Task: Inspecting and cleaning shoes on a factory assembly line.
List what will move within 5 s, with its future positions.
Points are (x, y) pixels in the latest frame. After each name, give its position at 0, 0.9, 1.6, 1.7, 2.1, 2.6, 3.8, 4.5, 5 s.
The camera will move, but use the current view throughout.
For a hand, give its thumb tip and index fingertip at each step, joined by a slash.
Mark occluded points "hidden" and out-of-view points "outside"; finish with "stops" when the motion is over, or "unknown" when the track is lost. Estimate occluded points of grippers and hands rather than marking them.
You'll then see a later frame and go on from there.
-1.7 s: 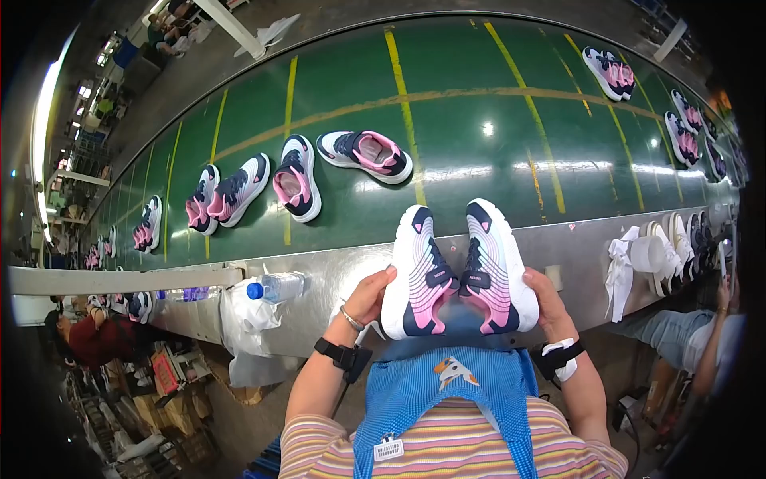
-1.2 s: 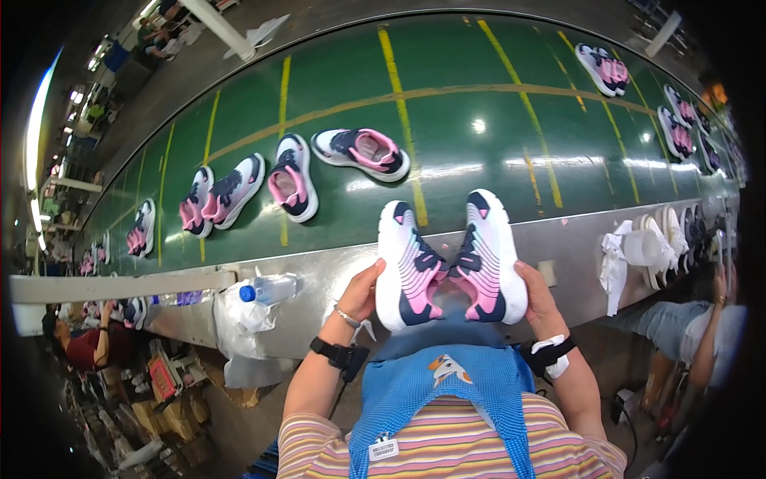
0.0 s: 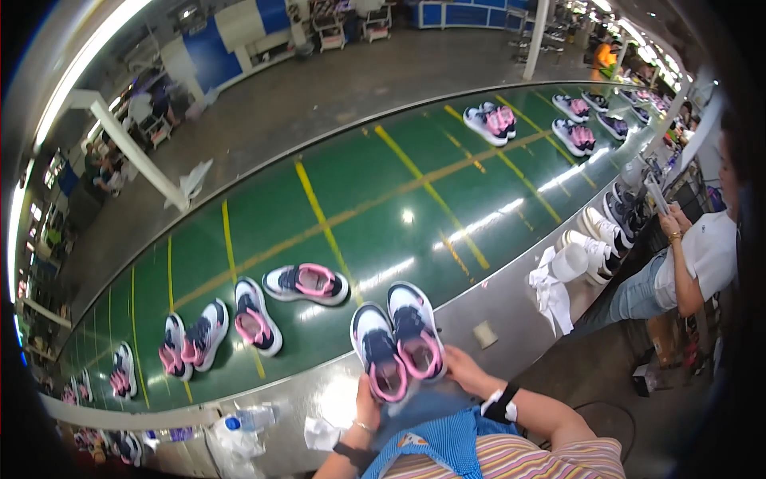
navy, white and pink sneaker: (415, 332) (422, 331) (417, 338) (420, 337) (449, 362) (466, 343) (470, 365) (467, 356) (458, 368)
small white cleaning cloth: (542, 285) (542, 285) (542, 285) (542, 285) (542, 285) (542, 280) (522, 351) (517, 361) (504, 366)
left hand: (366, 375)/(377, 370) (372, 366)/(375, 364) (360, 360)/(372, 364) (368, 370)/(370, 371) (445, 403)/(435, 373) (459, 357)/(452, 355) (500, 373)/(500, 371) (488, 372)/(485, 367) (485, 379)/(484, 375)
right hand: (441, 354)/(433, 353) (441, 360)/(428, 353) (434, 352)/(419, 340) (436, 352)/(419, 341) (458, 382)/(441, 367) (533, 297)/(538, 288) (508, 354)/(508, 350) (519, 357)/(517, 346) (494, 358)/(499, 353)

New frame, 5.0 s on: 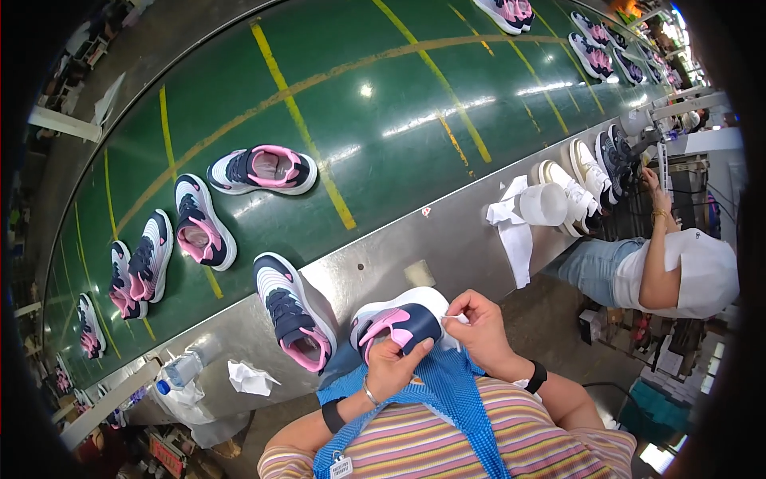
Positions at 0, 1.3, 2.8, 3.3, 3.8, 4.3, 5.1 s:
navy, white and pink sneaker: (293, 314) (293, 314) (494, 67) (485, 57) stops
navy, white and pink sneaker: (400, 323) (383, 333) (527, 77) stops
navy, white and pink sneaker: (203, 223) (203, 223) (209, 214) (230, 231) (216, 281) (239, 355) (232, 377)
navy, white and pink sneaker: (262, 170) (262, 170) (262, 170) (270, 163) (262, 259) (269, 366) (287, 376)
small white cleaning cloth: (452, 331) (459, 309) (450, 282) stops
left hand: (430, 343)/(429, 335) (404, 367)/(402, 356) (262, 269)/(234, 239) (242, 261)/(221, 262) (242, 318)/(242, 289) (251, 372)/(247, 354) (235, 375)/(214, 352)
right hand: (443, 319)/(448, 314) (468, 279)/(470, 275) (510, 107)/(503, 81) (312, 165)/(301, 145) (323, 281)/(308, 261) (306, 372)/(306, 326) (334, 354)/(332, 331)

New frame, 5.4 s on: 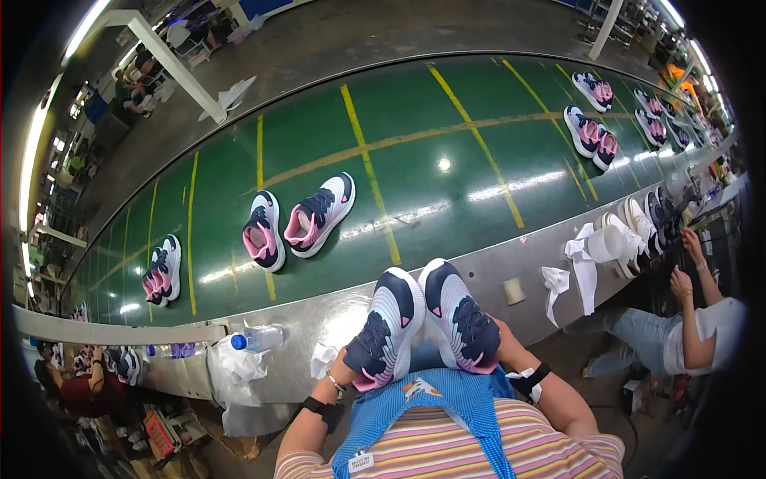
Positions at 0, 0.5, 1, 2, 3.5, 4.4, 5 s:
navy, white and pink sneaker: (385, 327) (378, 320) (403, 304) stops
navy, white and pink sneaker: (460, 317) (465, 309) (462, 321) (461, 332) (479, 344) (465, 344) (468, 342)
beige rubber cleaning block: (513, 291) (513, 291) (513, 291) (501, 293) (525, 257) (492, 292) (491, 283)
left hand: (371, 358)/(375, 336) (370, 357)/(368, 341) (448, 277)/(441, 263) (462, 337)/(432, 288) (474, 360)/(450, 299) (457, 359)/(452, 321) (461, 355)/(460, 323)
right hand: (473, 343)/(471, 315) (475, 336)/(470, 319) (467, 347)/(461, 327) (492, 292)/(490, 292) (507, 265)/(510, 266) (483, 288)/(479, 294) (483, 278)/(476, 282)

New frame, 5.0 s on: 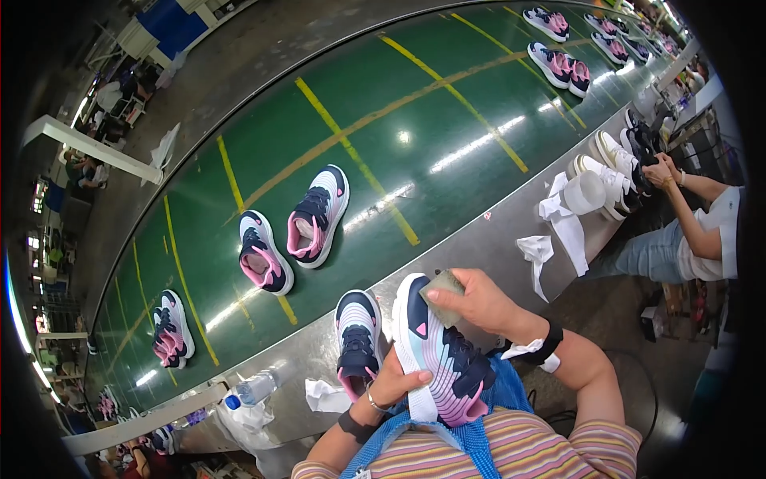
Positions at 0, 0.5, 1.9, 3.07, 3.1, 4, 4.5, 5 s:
navy, white and pink sneaker: (359, 341) (359, 341) (359, 341) (385, 337) (384, 337) (380, 330) (381, 319) (379, 327)
navy, white and pink sneaker: (440, 351) (447, 350) (438, 330) (450, 313) (448, 311) (445, 304) (433, 296) (436, 298)
beige rubber cleaning block: (443, 297) (439, 311) (489, 272) stops
left hand: (430, 373)/(430, 330) (441, 365)/(426, 319) (424, 347)/(426, 311) (375, 369)/(373, 346) (377, 368)/(374, 343) (375, 358)/(363, 336) (401, 364)/(362, 336) (370, 339)/(359, 320)
right hand: (432, 294)/(429, 295) (429, 314)/(439, 310) (479, 363)/(457, 317) (470, 338)/(456, 324) (469, 336)/(456, 321) (464, 324)/(451, 309) (454, 341)/(470, 284) (455, 303)/(450, 280)

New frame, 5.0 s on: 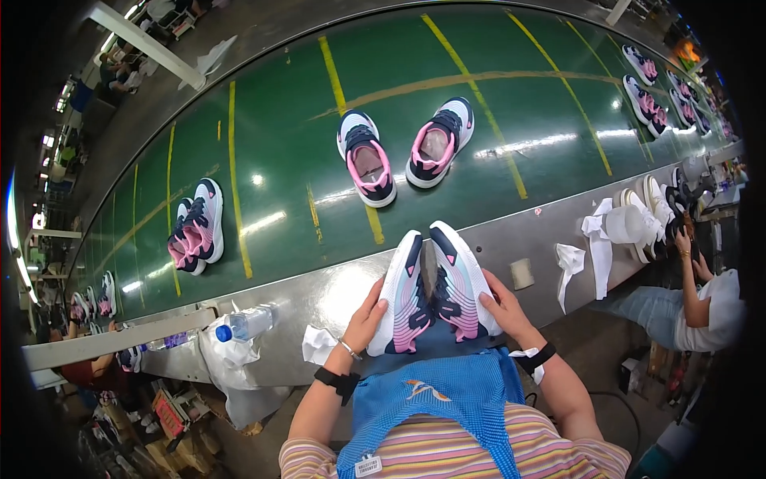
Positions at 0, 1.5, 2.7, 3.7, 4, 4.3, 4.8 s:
navy, white and pink sneaker: (400, 296) (380, 270) (361, 306) stops
navy, white and pink sneaker: (463, 284) (455, 251) (447, 277) (482, 282) (494, 279) (486, 279) (458, 287)
small white cleaning cloth: (569, 266) (569, 266) (635, 244) (641, 221) (650, 227) (645, 228) (561, 227)
left hand: (384, 303)/(379, 280) (344, 267)/(369, 259) (453, 332)/(455, 316) (463, 355)/(469, 344) (474, 352)/(481, 337) (475, 350)/(467, 335) (473, 348)/(465, 343)
right hand: (480, 296)/(482, 271) (490, 243)/(464, 238) (580, 264)/(583, 265) (621, 238)/(618, 236) (642, 229)/(641, 225) (638, 233)/(636, 228) (537, 256)/(532, 249)

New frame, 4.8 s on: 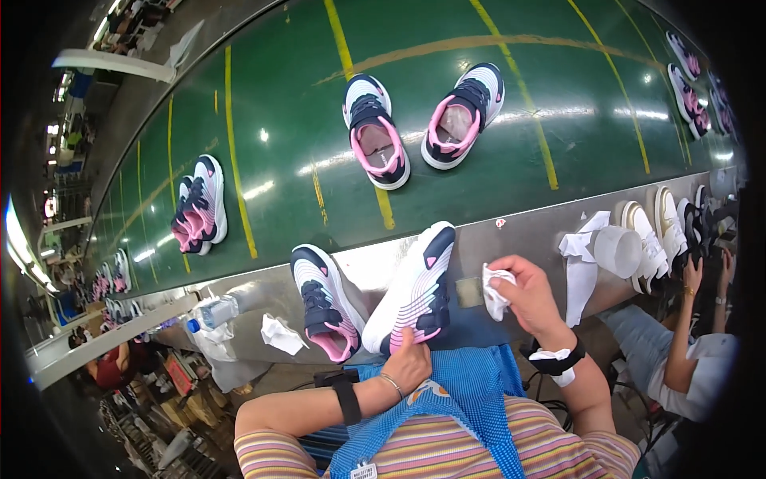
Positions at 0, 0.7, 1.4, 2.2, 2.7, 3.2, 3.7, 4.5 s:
navy, white and pink sneaker: (327, 303) (327, 303) (327, 303) (327, 303) (327, 303) (327, 303) (327, 303) (311, 286)
navy, white and pink sneaker: (412, 291) (416, 289) (418, 289) (375, 286) (373, 290) (367, 288) (373, 277) (353, 271)
small white cleaning cloth: (496, 291) (438, 246) (419, 260) (435, 275) (414, 251) (400, 294) (470, 272) (478, 281)
left hand: (421, 354)/(413, 346) (433, 356)/(425, 357) (438, 356)/(432, 355) (390, 350)/(383, 342) (388, 346)/(381, 348) (388, 343)/(376, 346) (345, 348)/(332, 326) (360, 342)/(358, 319)
right hand: (495, 281)/(492, 270) (429, 268)/(422, 260) (427, 264)/(421, 259) (437, 262)/(433, 260) (389, 276)/(382, 272) (400, 289)/(396, 290) (461, 290)/(465, 267) (376, 313)/(380, 283)

